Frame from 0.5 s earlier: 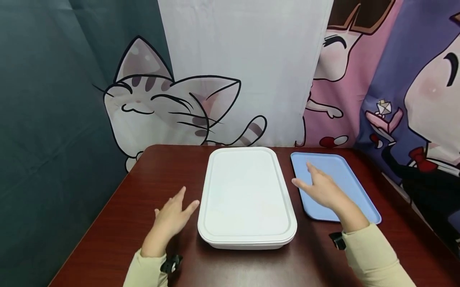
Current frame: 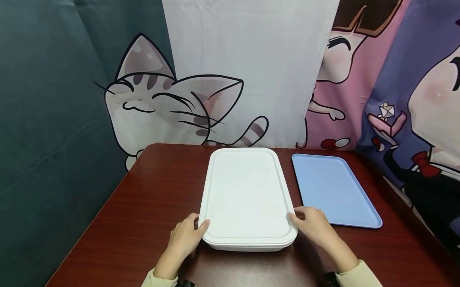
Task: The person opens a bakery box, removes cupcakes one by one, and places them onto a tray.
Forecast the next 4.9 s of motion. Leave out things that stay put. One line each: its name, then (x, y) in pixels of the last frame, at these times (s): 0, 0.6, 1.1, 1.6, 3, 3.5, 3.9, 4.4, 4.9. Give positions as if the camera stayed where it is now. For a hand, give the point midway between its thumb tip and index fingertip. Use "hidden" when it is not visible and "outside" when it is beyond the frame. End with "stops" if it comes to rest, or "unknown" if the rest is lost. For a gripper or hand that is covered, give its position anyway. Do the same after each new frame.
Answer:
white rectangular box lid: (247, 193) (247, 192) (230, 184) (200, 188) (152, 201) (156, 206) stops
left hand: (203, 219) (202, 217) (182, 210) (144, 215) unknown
right hand: (292, 212) (290, 210) (274, 211) (239, 218) (181, 233) (183, 231) (180, 228) (211, 201) (241, 184)

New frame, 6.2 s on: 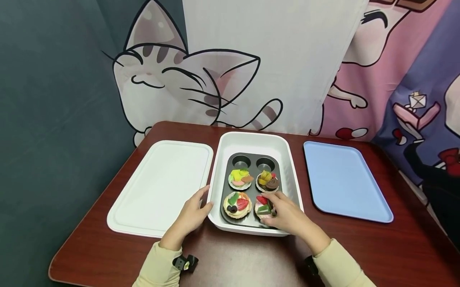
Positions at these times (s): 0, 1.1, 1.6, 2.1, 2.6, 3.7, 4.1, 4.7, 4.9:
pink-frosted cupcake with strawberry and green wafer: (267, 207) (269, 206) (279, 189) (288, 191) (301, 190) (350, 188) (364, 191) (373, 196) (373, 197)
right hand: (261, 209) (267, 211) (276, 193) (286, 194) (299, 192) (349, 188) (365, 190) (373, 193) (372, 194)

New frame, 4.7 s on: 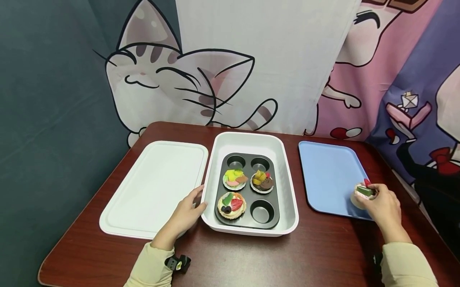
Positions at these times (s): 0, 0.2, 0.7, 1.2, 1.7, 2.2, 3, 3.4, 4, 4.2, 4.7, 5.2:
right hand: (366, 193) (365, 193) (353, 176) (338, 176) (330, 177) (323, 179) (313, 183) (307, 184) (293, 189) (287, 191) (278, 195) (264, 199)

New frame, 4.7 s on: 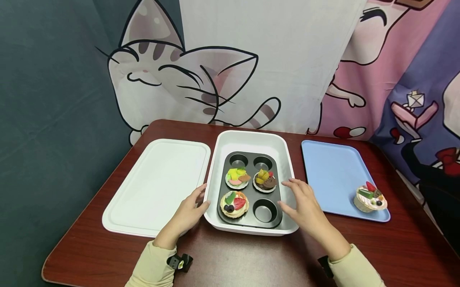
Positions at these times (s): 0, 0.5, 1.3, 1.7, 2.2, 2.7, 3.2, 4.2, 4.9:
cream cupcake with berries and mint leaf: (234, 204) (234, 204) (234, 204) (234, 204) (233, 204) (233, 204) (233, 204) (237, 196) (259, 192)
right hand: (281, 194) (267, 198) (243, 203) (233, 205) (224, 207) (225, 205) (226, 206) (230, 195) (253, 192)

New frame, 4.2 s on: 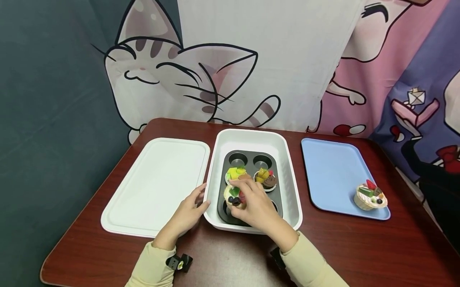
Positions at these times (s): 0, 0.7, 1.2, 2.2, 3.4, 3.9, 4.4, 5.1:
cream cupcake with berries and mint leaf: (237, 196) (260, 192) (276, 191) (295, 189) (326, 184) (333, 188) stops
right hand: (230, 195) (254, 192) (271, 190) (293, 186) (325, 179) (332, 182) (333, 183) (329, 174)

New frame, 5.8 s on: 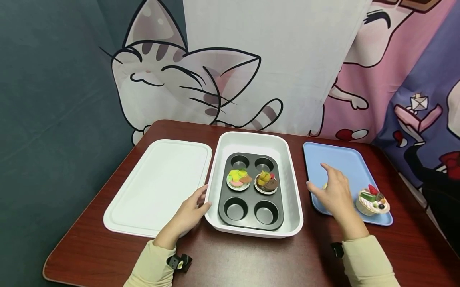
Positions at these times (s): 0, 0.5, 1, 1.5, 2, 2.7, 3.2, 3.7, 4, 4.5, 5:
right hand: (317, 173) (306, 165) (297, 161) (291, 158) (286, 153) (273, 148) (258, 159) (255, 176) (255, 180) (255, 184) (255, 179)

